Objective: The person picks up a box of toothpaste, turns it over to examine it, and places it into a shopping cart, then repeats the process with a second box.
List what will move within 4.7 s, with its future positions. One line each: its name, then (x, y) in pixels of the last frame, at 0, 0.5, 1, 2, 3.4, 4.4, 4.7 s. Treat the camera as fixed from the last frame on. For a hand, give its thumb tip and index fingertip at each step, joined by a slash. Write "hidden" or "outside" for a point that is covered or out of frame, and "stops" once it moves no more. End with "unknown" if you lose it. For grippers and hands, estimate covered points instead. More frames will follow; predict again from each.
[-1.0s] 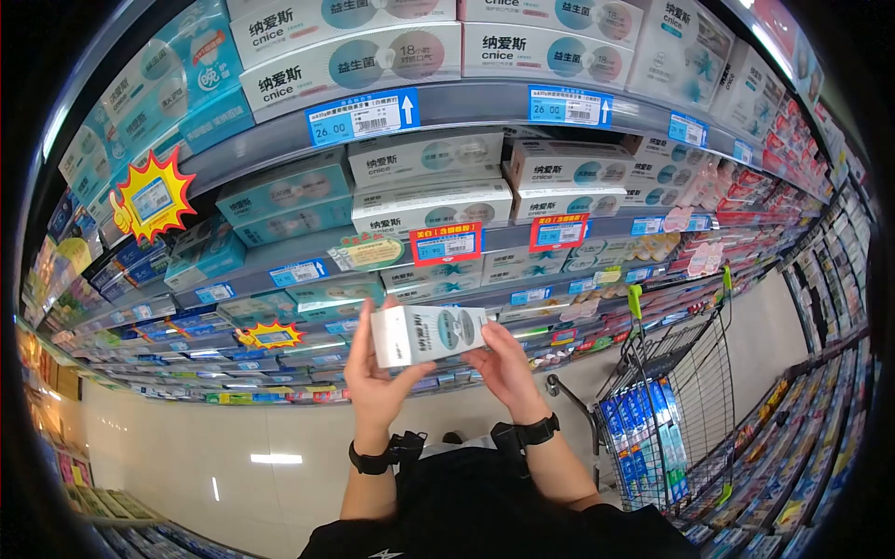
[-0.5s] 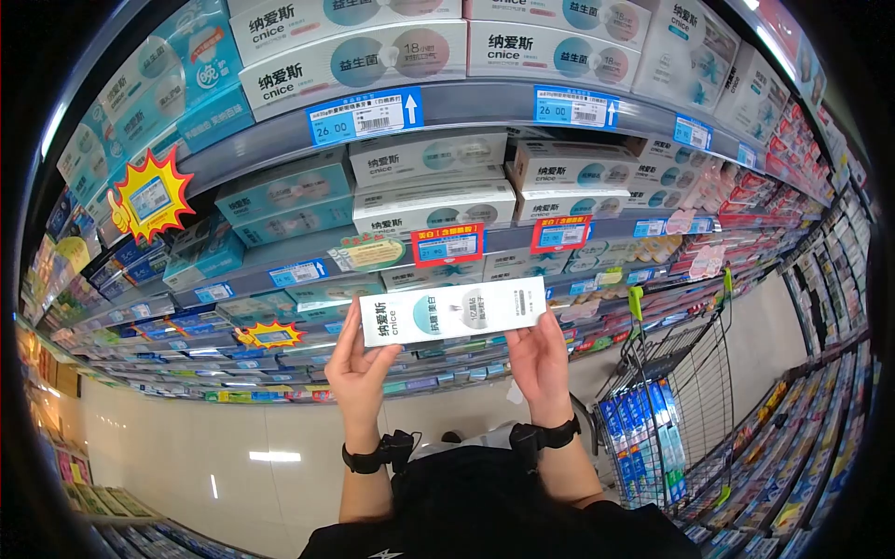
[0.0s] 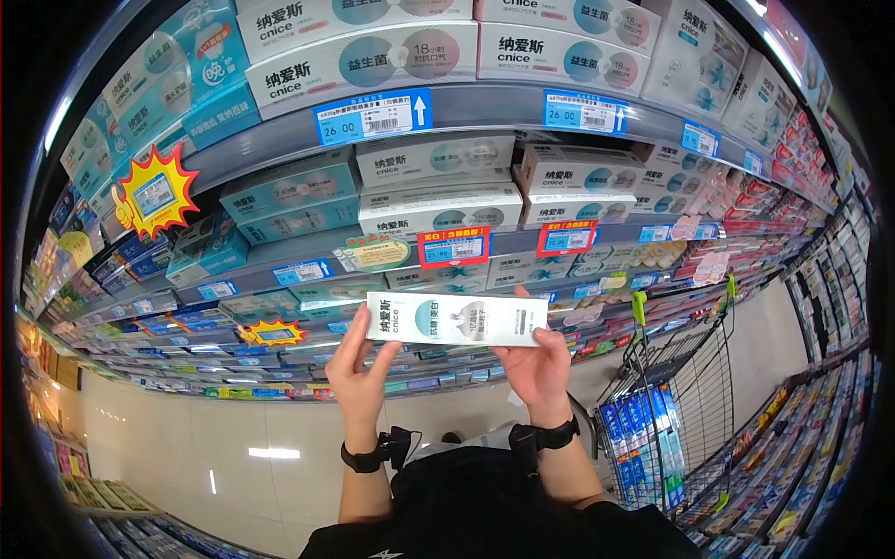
white Cnice toothpaste box: (457, 319) (441, 336) (452, 356) (446, 322) (454, 314) (451, 329) (450, 323)
left hand: (394, 346)/(364, 309) (426, 358)/(426, 309) (439, 366)/(425, 320) (402, 350)/(365, 307) (378, 350)/(363, 337) (369, 358)/(350, 323) (369, 356)/(352, 322)
right hand: (542, 330)/(517, 290) (495, 351)/(486, 312) (485, 334)/(455, 329) (504, 324)/(499, 318) (530, 324)/(538, 291) (531, 346)/(540, 297) (529, 347)/(533, 305)

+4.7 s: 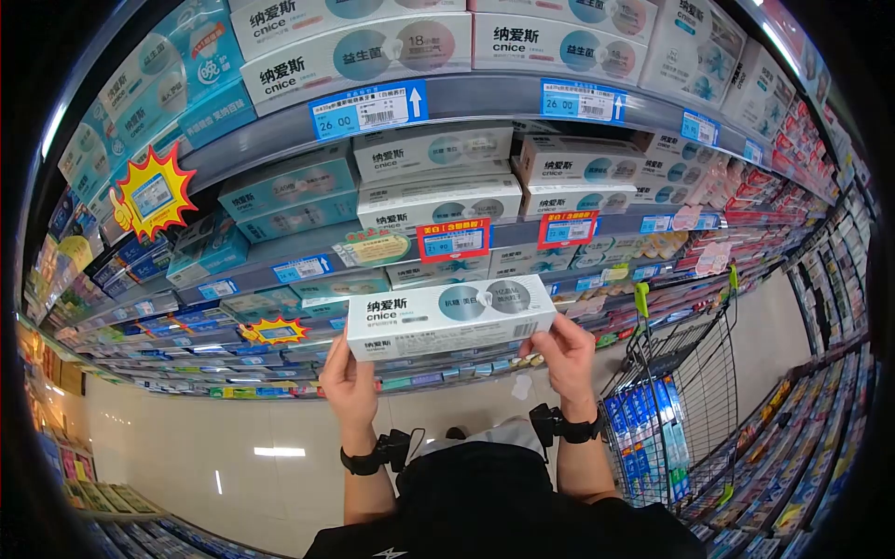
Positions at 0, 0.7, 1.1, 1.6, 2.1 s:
white Cnice toothpaste box: (452, 316) (457, 318) (458, 324) (447, 327) (517, 331)
left hand: (371, 351)/(352, 317) (373, 348)/(366, 324) (356, 348)/(361, 328) (361, 340)/(359, 330) (438, 326)/(436, 320)
right hand: (532, 339)/(535, 297) (538, 331)/(537, 308) (536, 340)/(542, 307) (524, 354)/(536, 307) (576, 365)/(586, 334)

